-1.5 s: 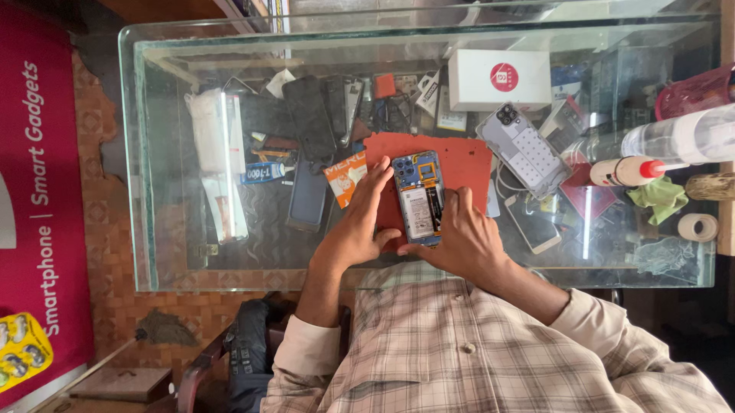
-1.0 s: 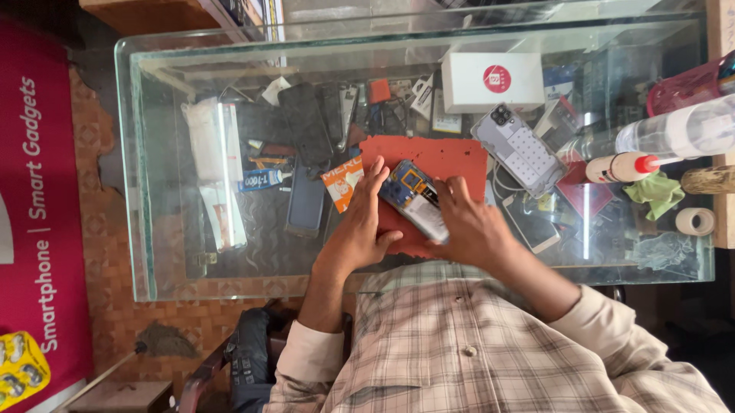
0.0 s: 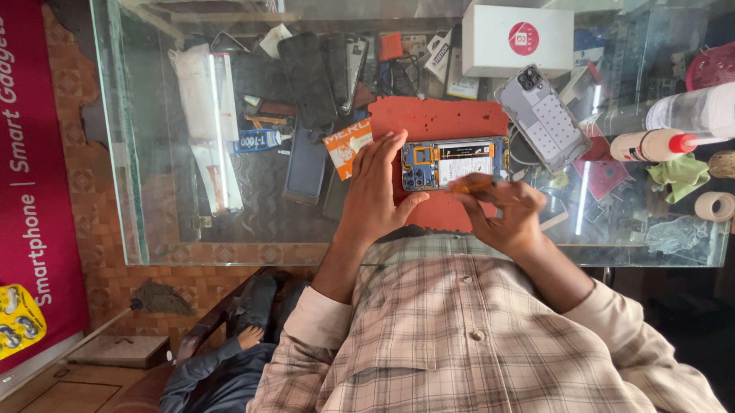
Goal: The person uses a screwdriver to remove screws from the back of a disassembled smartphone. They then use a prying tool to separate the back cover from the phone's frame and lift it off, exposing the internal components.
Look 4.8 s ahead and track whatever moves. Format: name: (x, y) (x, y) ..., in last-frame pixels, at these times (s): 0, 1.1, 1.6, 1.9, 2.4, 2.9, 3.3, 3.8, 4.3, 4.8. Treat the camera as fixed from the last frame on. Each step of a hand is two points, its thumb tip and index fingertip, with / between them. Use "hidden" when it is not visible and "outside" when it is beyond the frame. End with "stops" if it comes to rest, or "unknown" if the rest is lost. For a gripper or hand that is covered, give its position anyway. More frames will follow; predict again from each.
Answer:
small orange screwdriver: (479, 186) (454, 176) (454, 179) (454, 176) (445, 182) (448, 172) (475, 164) (492, 163) (465, 156) (447, 162)
left hand: (430, 196)/(399, 135) (424, 189)/(401, 137) (425, 190)/(401, 138) (422, 190)/(401, 137) (420, 190)/(401, 138) (424, 190)/(401, 138) (433, 191)/(429, 184) (430, 183)/(426, 177) (418, 184)/(408, 177) (400, 176)/(391, 169)
right hand: (464, 195)/(502, 183) (435, 181)/(445, 164) (432, 189)/(466, 177) (430, 194)/(450, 167) (454, 192)/(444, 190) (432, 182)/(444, 158) (467, 174)/(497, 152) (485, 174)/(521, 142) (453, 169)/(488, 144) (443, 172)/(454, 151)

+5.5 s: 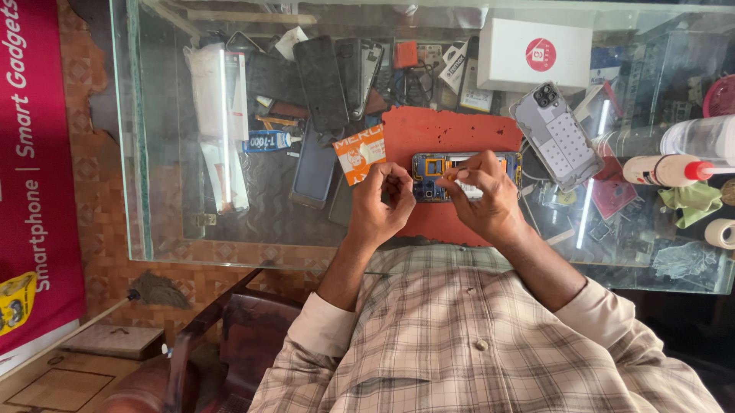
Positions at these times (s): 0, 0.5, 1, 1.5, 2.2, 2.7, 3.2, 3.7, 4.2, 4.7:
small orange screwdriver: (452, 176) (456, 176) (451, 175) (447, 177) (435, 214) (426, 242) stops
left hand: (410, 185)/(405, 177) (411, 184)/(405, 178) (415, 186)/(409, 175) (418, 188)/(411, 177) (421, 190)/(412, 174) (429, 189)/(425, 179) (430, 185)/(421, 167) (460, 154)/(459, 132) (522, 136)/(548, 108) (418, 148)/(421, 136)
right hand: (440, 177)/(462, 164) (449, 182)/(458, 172) (435, 187)/(458, 156) (463, 183)/(446, 177) (459, 194)/(443, 174) (456, 183)/(460, 181) (445, 182)/(459, 186) (474, 168)/(494, 172) (549, 137)/(564, 125) (493, 200)/(480, 190)

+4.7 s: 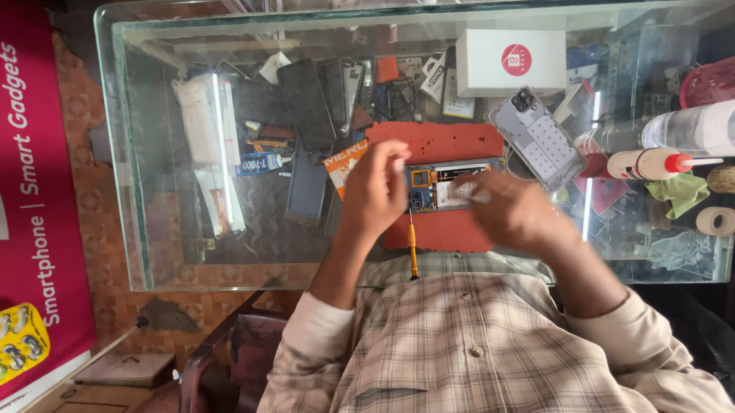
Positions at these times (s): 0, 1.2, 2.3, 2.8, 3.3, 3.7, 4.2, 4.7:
small orange screwdriver: (412, 245) (423, 168) (431, 162) (431, 158) (437, 159) (437, 157) (430, 161) (457, 147)
left hand: (399, 160)/(401, 149) (415, 223)/(408, 187) (414, 223)/(408, 190) (415, 224)/(408, 190) (415, 223)/(408, 190) (414, 222)/(408, 190) (414, 222)/(407, 189) (419, 179)/(416, 173)
right hand: (476, 206)/(462, 197) (435, 173)/(442, 159) (426, 170)/(436, 147) (435, 170)/(437, 153) (432, 164)/(443, 141) (428, 163)/(442, 139) (435, 173)/(437, 155) (456, 158)/(480, 125)

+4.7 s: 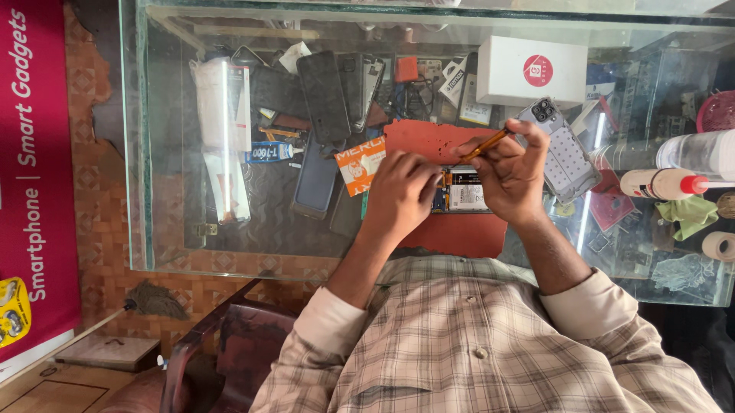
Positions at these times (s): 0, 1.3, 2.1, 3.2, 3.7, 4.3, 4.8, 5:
small orange screwdriver: (483, 147) (437, 162) (435, 159) (417, 170) (431, 165) (429, 159) (377, 243) (377, 243)
left hand: (436, 177)/(435, 171) (401, 188)/(393, 181) stops
right hand: (475, 159)/(506, 127) (437, 171)/(453, 151) (430, 169)/(442, 150) (429, 186)/(429, 184) (420, 174)/(428, 158) (422, 177)/(430, 154) (429, 181)/(415, 163) (427, 180)/(426, 174)

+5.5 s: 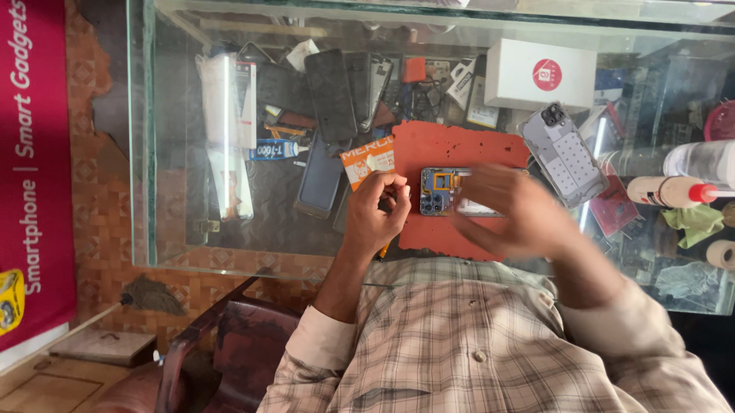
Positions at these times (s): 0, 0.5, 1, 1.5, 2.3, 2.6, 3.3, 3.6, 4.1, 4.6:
small orange screwdriver: (385, 247) (385, 247) (385, 247) (385, 247) (403, 234) (450, 179) (452, 166) (450, 171) (453, 170) (444, 171)
left hand: (407, 186)/(401, 181) (403, 185)/(398, 177) (401, 184)/(396, 178) (402, 185)/(397, 180) (368, 175)/(363, 160) (403, 183)/(398, 170) (421, 193)/(422, 173) stops
right hand: (453, 214)/(457, 203) (561, 294)/(559, 276) (589, 318)/(581, 295) (533, 299)/(522, 275) (413, 242)/(405, 230) (446, 193)/(446, 170) (448, 175)/(471, 153) (444, 179)/(464, 162) (446, 178)/(466, 157) (442, 186)/(454, 179)

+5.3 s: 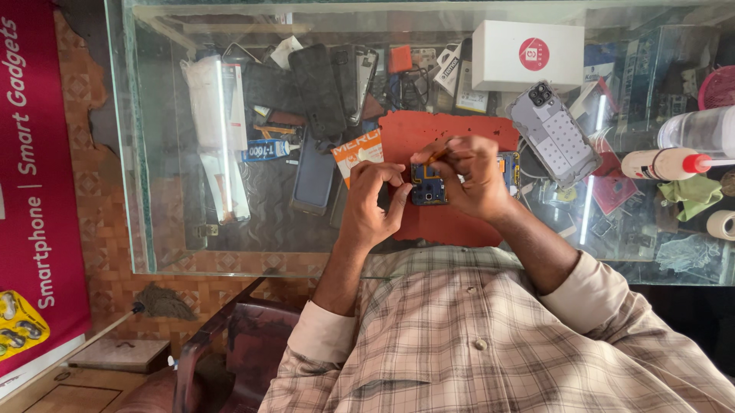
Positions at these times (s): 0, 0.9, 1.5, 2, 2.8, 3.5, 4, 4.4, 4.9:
small orange screwdriver: (434, 155) (415, 176) (407, 171) (442, 146) (642, 157) (540, 164) stops
left hand: (408, 186)/(397, 182) (387, 166)/(370, 167) (387, 165)/(370, 167) (388, 167)/(370, 168) (529, 139)/(539, 122) (415, 178)/(416, 174) (411, 178)/(413, 175) (403, 180)/(405, 168) (413, 170)/(405, 165)
right hand: (437, 164)/(452, 145) (426, 175)/(430, 173) (421, 168)/(434, 166) (441, 159)/(446, 146) (622, 168)/(632, 180) (536, 175)/(542, 173) (536, 177)/(539, 175) stops

